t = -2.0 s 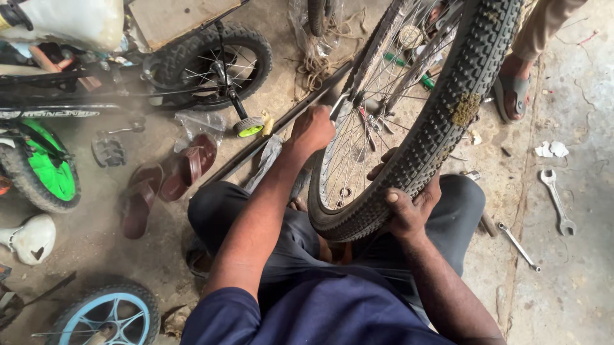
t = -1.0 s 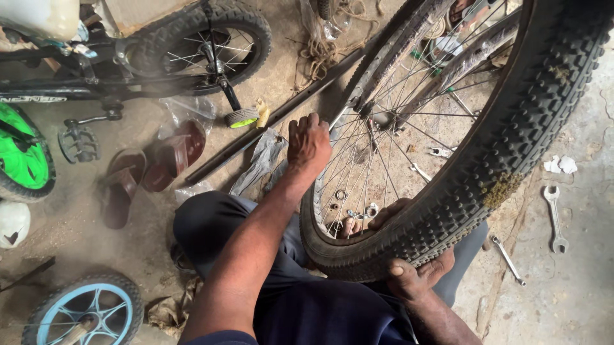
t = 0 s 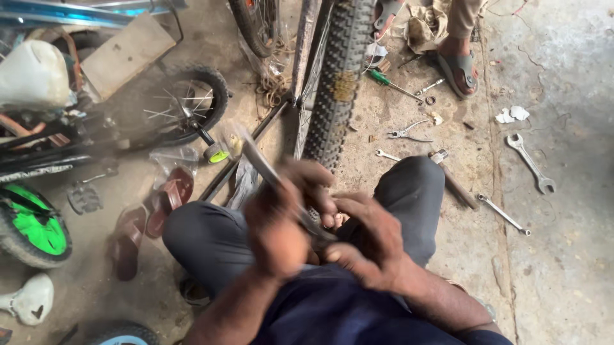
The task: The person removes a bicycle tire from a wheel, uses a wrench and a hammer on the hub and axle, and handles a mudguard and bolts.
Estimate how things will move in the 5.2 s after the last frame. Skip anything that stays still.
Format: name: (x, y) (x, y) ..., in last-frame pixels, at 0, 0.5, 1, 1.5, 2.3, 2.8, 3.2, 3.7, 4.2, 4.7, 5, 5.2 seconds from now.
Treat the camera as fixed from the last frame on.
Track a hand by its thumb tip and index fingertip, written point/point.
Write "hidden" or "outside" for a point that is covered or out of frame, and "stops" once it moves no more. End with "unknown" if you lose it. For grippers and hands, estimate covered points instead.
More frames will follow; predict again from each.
bicycle with knobby tire and black mudguard: (331, 91) (335, 110) (346, 108) (335, 125) (305, 121) (308, 135) (320, 141) (303, 131) (297, 134) (297, 126) (274, 139) (276, 143)
long silver ring spanner: (269, 172) outside outside outside (377, 68) (363, 85) (356, 84) (348, 84) (343, 83) (390, 48) (392, 75) (392, 75)
wooden-handled hammer: (456, 184) (456, 184) (456, 184) (456, 184) (456, 184) (456, 184) (456, 184) (456, 184) (456, 184) (456, 184) (456, 184) (442, 178)
left hand: (280, 184)/(325, 178) outside outside outside outside outside outside/(315, 3) outside/(320, 1) outside outside outside/(321, 0) outside/(313, 0)
right hand: (337, 248)/(343, 203) outside/(420, 5) outside (380, 117)/(373, 131) (342, 177)/(338, 167) (336, 189)/(340, 173) (315, 200)/(320, 187) (352, 67)/(361, 58) (335, 155)/(336, 157) (368, 116)/(365, 130) (405, 171)/(401, 175) (429, 192)/(442, 190)

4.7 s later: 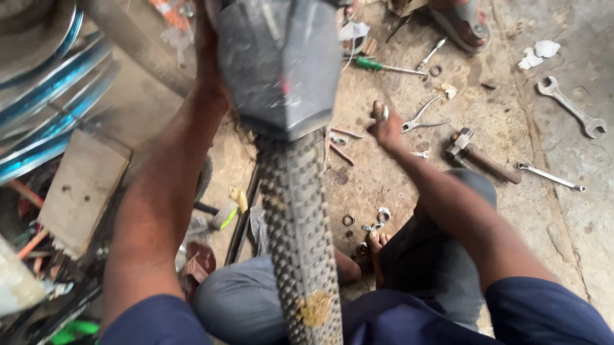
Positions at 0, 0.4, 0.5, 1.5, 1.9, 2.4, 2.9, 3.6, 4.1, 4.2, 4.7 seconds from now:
bicycle with knobby tire and black mudguard: (293, 182) (274, 209) (278, 213) (299, 188) (288, 186) (301, 192) (292, 190) (298, 181) (294, 180) (297, 181) (291, 195)
long silver ring spanner: (385, 113) (399, 154) (399, 154) (399, 154) (399, 154) (382, 190) (376, 203) (335, 172) (333, 177) (337, 180) (328, 150)
wooden-handled hammer: (482, 159) (482, 159) (474, 155) (376, 216) (352, 217) (366, 214) (435, 140) stops
left hand: outside/(259, 9) (220, 5)/(264, 15) (210, 11)/(253, 19) (218, 6)/(262, 17) (207, 8)/(254, 18) (209, 10)/(256, 20) (202, 4)/(249, 16) (215, 8)/(259, 20) (212, 9)/(256, 21) stops
right hand: (367, 109)/(368, 122) (427, 151)/(422, 154) (459, 163)/(474, 154) (373, 213)/(370, 210) (353, 221)/(350, 218) (367, 189)/(362, 201) (375, 200)/(380, 200) (335, 177)/(333, 155) (329, 180)/(328, 159) (336, 200)/(336, 176) (332, 53)/(323, 55)

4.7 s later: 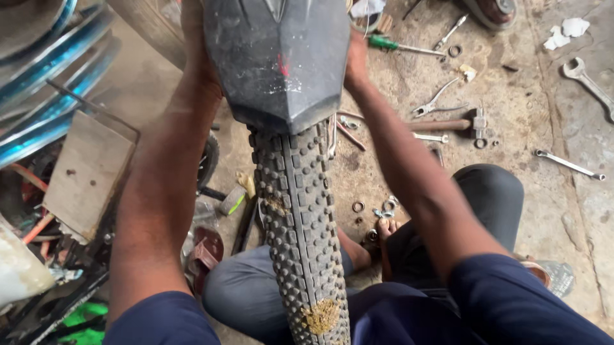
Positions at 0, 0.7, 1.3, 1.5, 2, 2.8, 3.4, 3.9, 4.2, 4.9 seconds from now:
bicycle with knobby tire and black mudguard: (293, 182) (286, 178) (298, 169) (296, 176) (296, 173) (320, 132) (286, 158) (273, 182) (270, 177) (250, 145)
long silver ring spanner: (333, 137) (347, 195) (338, 159) (331, 158) (343, 195) hidden hidden (372, 152) (343, 122) (341, 112)
left hand: outside outside outside outside outside (218, 197)/(211, 175) (250, 295)/(211, 275) (206, 274)/(169, 262) (205, 279)/(165, 262) (191, 273)/(171, 263)
right hand: (339, 34)/(329, 37) (361, 242)/(359, 219) (328, 162)/(327, 152) (319, 159)/(321, 151) (336, 157)/(332, 173) (339, 146)/(325, 144) (340, 129)/(328, 151) (342, 137)/(345, 132) (331, 139)/(333, 127) (353, 100)/(355, 77)

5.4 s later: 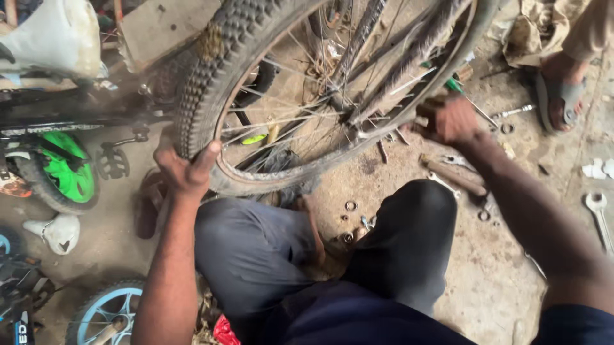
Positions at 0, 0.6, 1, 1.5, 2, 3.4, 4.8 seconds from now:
long silver ring spanner: (398, 125) (410, 82) (410, 93) (390, 125) (414, 76) (387, 123) (390, 123)
flat dark cone wrench: hidden hidden hidden hidden (313, 145) (339, 135) (338, 136)
left hand: (213, 140)/(199, 130) (213, 144)/(198, 134) (214, 152)/(194, 141) (209, 157)/(194, 142) (321, 144)/(302, 127) (354, 137)/(326, 132) (353, 141)/(325, 129)
right hand: (406, 127)/(420, 114) (404, 109)/(431, 92) (404, 112)/(424, 89) (398, 117)/(414, 106) (414, 103)/(420, 84) (384, 129)/(398, 122) (393, 129)/(408, 121)

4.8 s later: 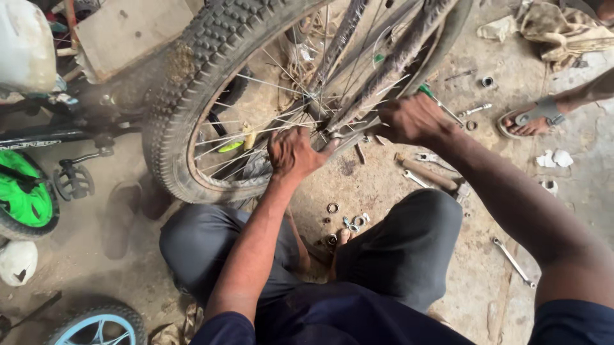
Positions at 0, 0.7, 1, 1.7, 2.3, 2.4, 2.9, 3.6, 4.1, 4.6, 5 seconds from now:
bicycle with knobby tire and black mudguard: (302, 96) (304, 95) (299, 96) (304, 98) (299, 100) (300, 103) (298, 98) (282, 99) (335, 107) (349, 101) (344, 117)
long silver ring spanner: (369, 125) (385, 109) (374, 106) (378, 123) (371, 123) (374, 122) (359, 127) (447, 238) (419, 210) (374, 178) (374, 178)
flat dark cone wrench: (319, 140) (325, 139) (321, 142) (327, 147) (323, 146) (327, 144) (325, 139) (309, 112) hidden hidden hidden
metal pliers: (432, 159) (432, 159) (432, 159) (432, 159) (432, 159) (432, 159) (432, 159) (432, 159) (432, 159) (432, 165) (398, 194)
left hand: (335, 144)/(305, 133) (333, 141)/(306, 136) (334, 142)/(305, 133) (337, 140)/(306, 136) (335, 144)/(307, 136) (335, 143)/(307, 139) (333, 140)/(303, 124) (336, 129)/(313, 115) (245, 170)/(227, 156) (220, 120)/(198, 104) (203, 136)/(185, 122)
right hand: (374, 130)/(387, 122) (471, 72)/(474, 77) (412, 64)/(411, 70) (444, 72)/(449, 72) (404, 90)/(409, 90) (457, 83)/(464, 84) (376, 95)/(380, 95) (428, 240)/(431, 244) (433, 206)/(436, 208) (429, 172)/(436, 172) (398, 195)/(403, 193)

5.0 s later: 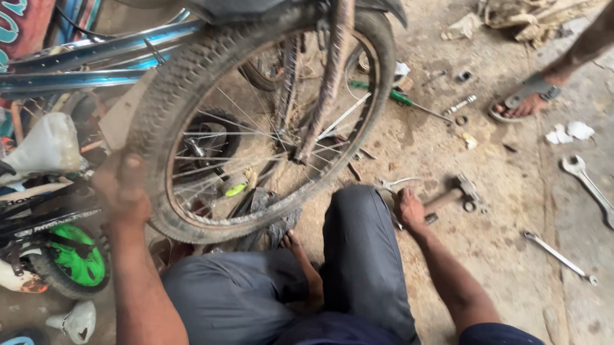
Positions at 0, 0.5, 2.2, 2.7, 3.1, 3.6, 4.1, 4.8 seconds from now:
bicycle with knobby tire and black mudguard: (264, 129) (251, 132) hidden hidden hidden (237, 145) (234, 146) (235, 153)
metal pliers: (396, 196) (426, 220) hidden hidden hidden hidden (460, 140) (434, 196)
left hand: (130, 161)/(139, 159) (122, 140)/(129, 145) unknown
right hand: (394, 197)/(400, 194) (420, 226)/(416, 221) (475, 236)/(472, 232) (463, 226)/(463, 222) (445, 221)/(446, 219) (435, 200)/(437, 196) (445, 132)/(445, 137) (423, 181)/(426, 190)

